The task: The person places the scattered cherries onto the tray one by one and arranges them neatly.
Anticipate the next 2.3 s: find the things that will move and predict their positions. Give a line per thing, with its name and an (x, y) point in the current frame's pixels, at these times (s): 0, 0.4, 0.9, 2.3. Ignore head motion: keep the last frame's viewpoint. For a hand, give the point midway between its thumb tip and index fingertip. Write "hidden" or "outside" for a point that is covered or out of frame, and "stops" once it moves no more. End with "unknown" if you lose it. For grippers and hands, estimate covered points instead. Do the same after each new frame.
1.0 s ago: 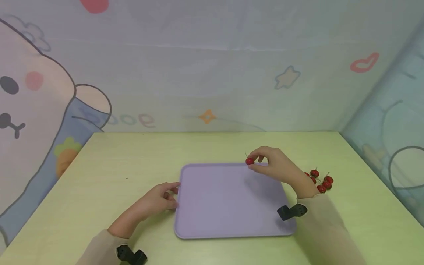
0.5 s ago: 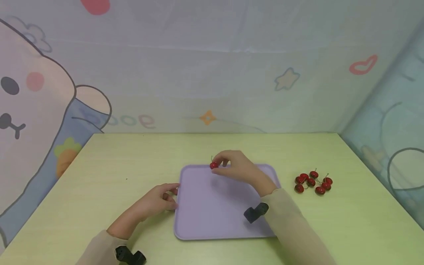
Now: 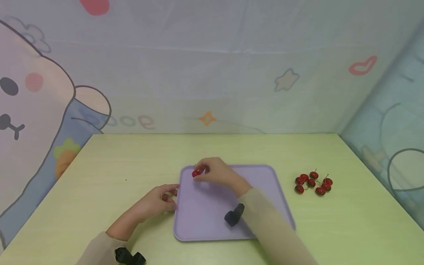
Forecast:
red cherry: (195, 174) (193, 179) (192, 182) (190, 182)
right hand: (194, 173) (192, 178) stops

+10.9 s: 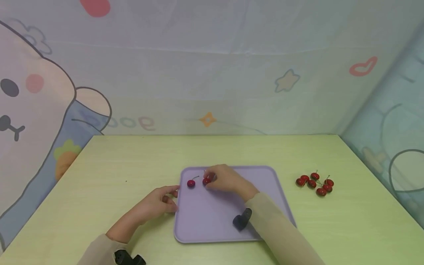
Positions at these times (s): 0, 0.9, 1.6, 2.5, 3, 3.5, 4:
right hand: (205, 181) (206, 179) (223, 169) (258, 165) (282, 165) (298, 170) (309, 178)

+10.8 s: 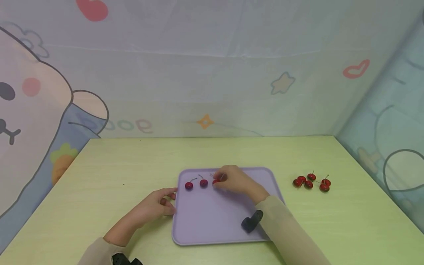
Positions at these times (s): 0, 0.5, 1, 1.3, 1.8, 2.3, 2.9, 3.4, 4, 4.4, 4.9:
right hand: (213, 180) (215, 175) (227, 168) (237, 165) (259, 164) (283, 168) (309, 175) (316, 178) (317, 182) (316, 183) (315, 184)

